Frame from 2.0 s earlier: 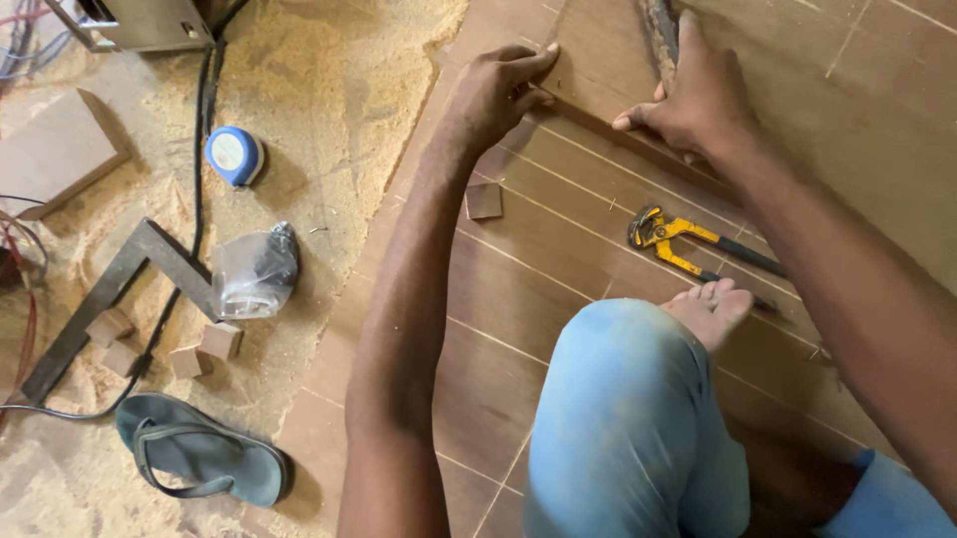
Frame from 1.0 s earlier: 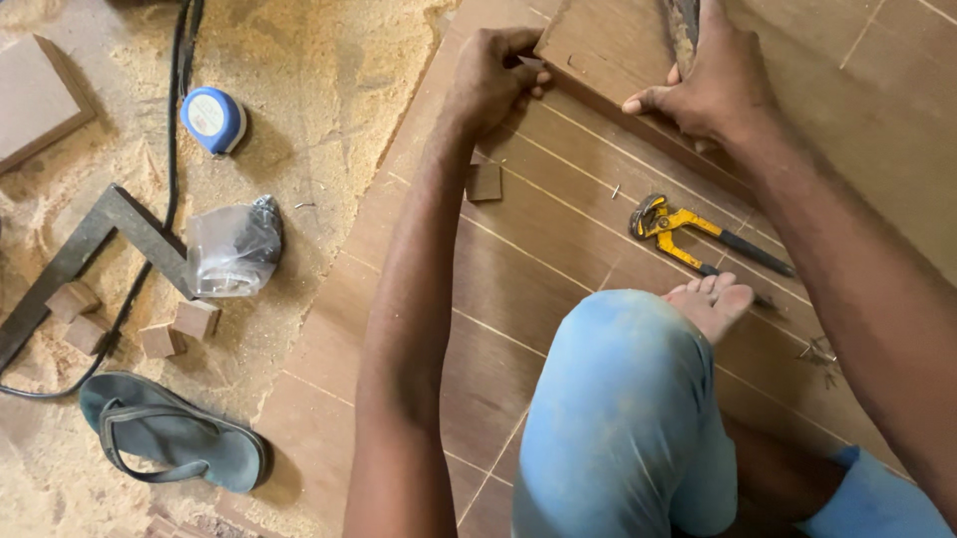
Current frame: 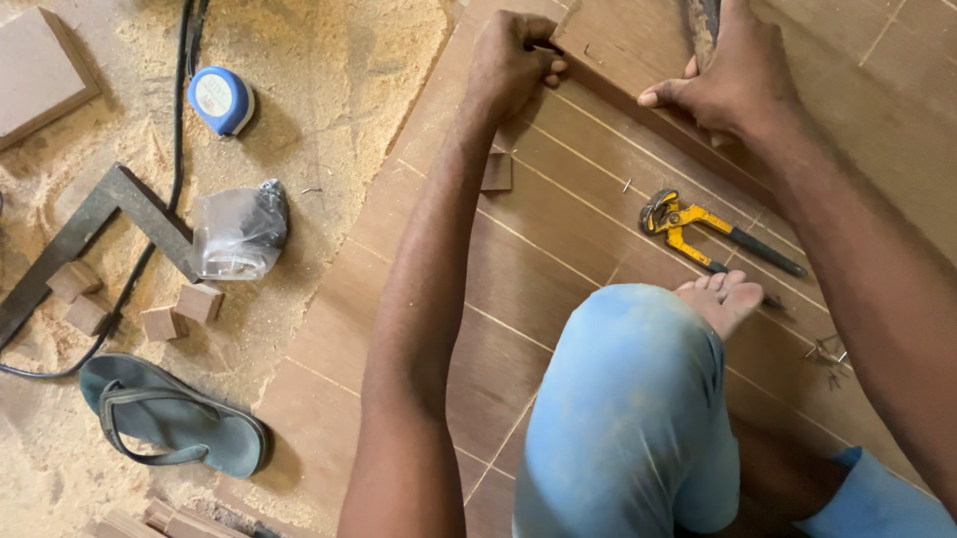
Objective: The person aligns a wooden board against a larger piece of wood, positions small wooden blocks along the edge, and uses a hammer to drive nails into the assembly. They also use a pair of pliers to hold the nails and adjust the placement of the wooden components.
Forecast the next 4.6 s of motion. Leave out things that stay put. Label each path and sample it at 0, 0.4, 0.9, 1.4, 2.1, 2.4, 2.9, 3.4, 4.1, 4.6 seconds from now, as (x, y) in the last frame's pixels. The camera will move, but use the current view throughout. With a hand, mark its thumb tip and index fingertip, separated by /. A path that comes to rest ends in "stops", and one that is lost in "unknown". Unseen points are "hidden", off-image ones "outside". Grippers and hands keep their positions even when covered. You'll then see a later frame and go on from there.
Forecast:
left hand: (557, 52)/(562, 42) (560, 51)/(564, 40) (570, 73)/(558, 57) (564, 56)/(560, 56) (578, 67)/(571, 43) (568, 56)/(569, 50) (562, 48)/(563, 56) (561, 53)/(563, 43) (574, 62)/(595, 9) (575, 39)/(584, 2)
right hand: (644, 100)/(706, 19) (642, 100)/(704, 23) (644, 101)/(707, 28) (645, 101)/(703, 28) (646, 101)/(705, 28) (644, 99)/(702, 34) (645, 99)/(700, 37) (645, 101)/(700, 33) (646, 106)/(705, 30) (649, 102)/(709, 26)

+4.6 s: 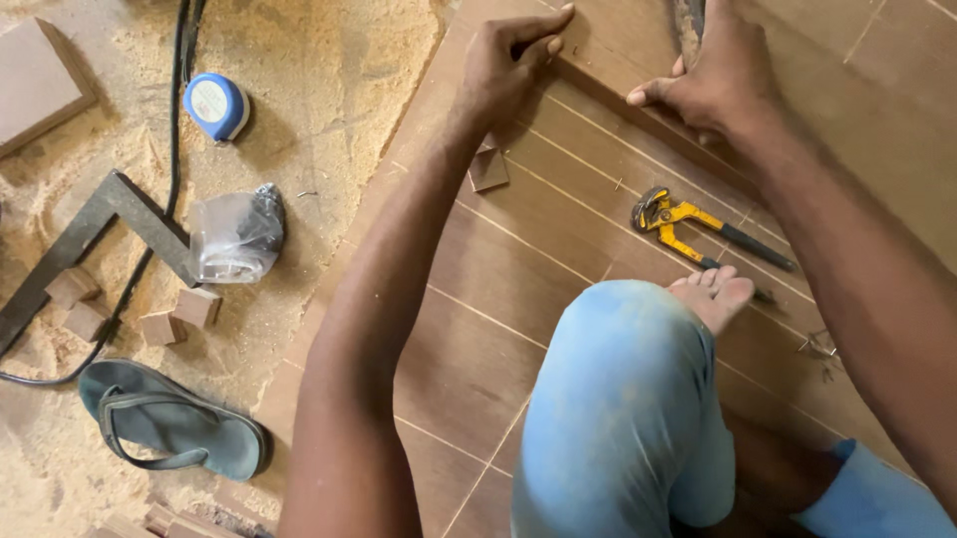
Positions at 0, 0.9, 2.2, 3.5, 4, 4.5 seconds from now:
wooden-handled hammer: (688, 24) (714, 11) (703, 24) (683, 3) (680, 12) (680, 13)
long brown wooden board: (790, 93) (809, 107) (799, 114) (794, 92) (785, 89) (785, 90)
left hand: (561, 36)/outside (546, 16)/(549, 33) (541, 19)/(548, 36) (556, 33)/(559, 33) (564, 54)/(559, 31) (558, 49)/(564, 34)
right hand: (636, 98)/(694, 20) (689, 62)/outside (691, 122)/(736, 15) (623, 104)/outside (622, 101)/outside (621, 100)/outside

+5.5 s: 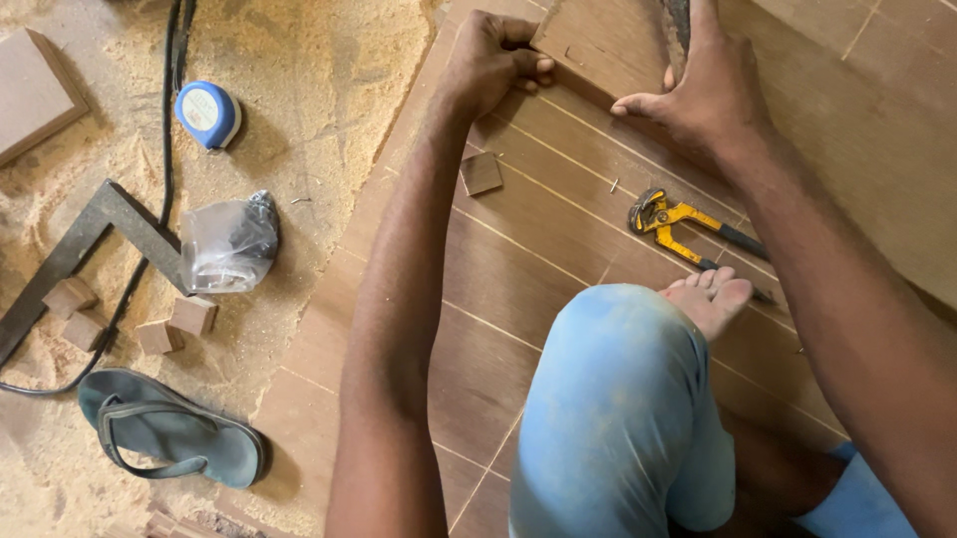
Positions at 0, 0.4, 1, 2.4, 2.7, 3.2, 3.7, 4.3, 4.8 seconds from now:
wooden-handled hammer: (676, 24) (677, 24) (677, 27) (614, 62) (657, 46) (615, 74) (666, 45) (697, 57) (632, 66)
left hand: (547, 57)/(556, 41) (547, 54)/(556, 41) (553, 23)/(557, 44) (544, 28)/(549, 42) (546, 30)/(550, 52) (545, 38)/(550, 57) (544, 29)/(545, 55) (558, 60)/(548, 56) (543, 24)/(548, 35)
right hand: (613, 109)/(675, 18) (614, 109)/(674, 13) (616, 106)/(679, 15) (633, 156)/(639, 60) (654, 151)/(684, 54) (637, 161)/(654, 76) (648, 151)/(674, 57) (688, 167)/(725, 71) (644, 166)/(661, 75)

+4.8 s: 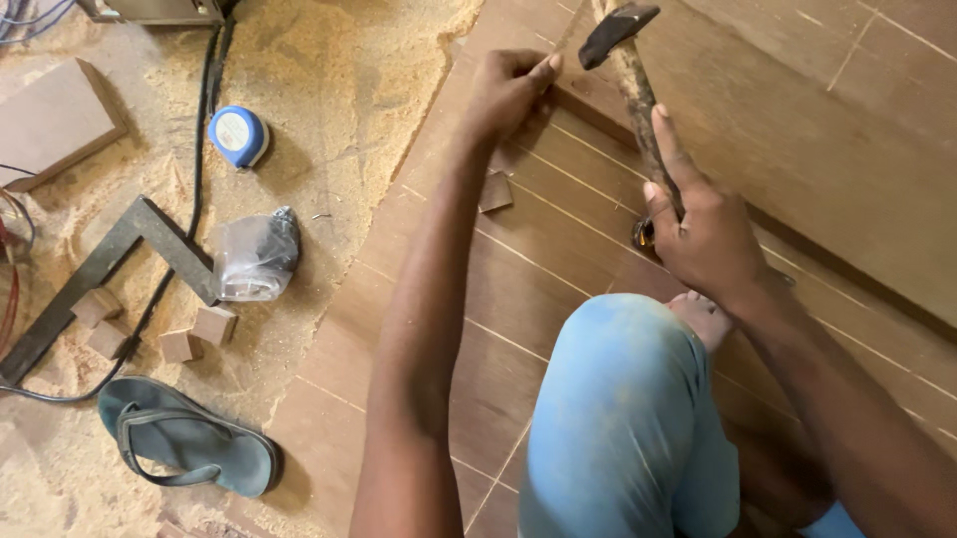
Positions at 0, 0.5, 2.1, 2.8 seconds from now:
wooden-handled hammer: (639, 97) (718, 77) (612, 112) hidden
left hand: (555, 60)/(560, 69) (554, 57)/(551, 76) (550, 54)/(551, 80) (522, 63)/(537, 47)
right hand: (650, 188)/(665, 106) (688, 170)/(734, 80) (637, 194)/(644, 113) unknown

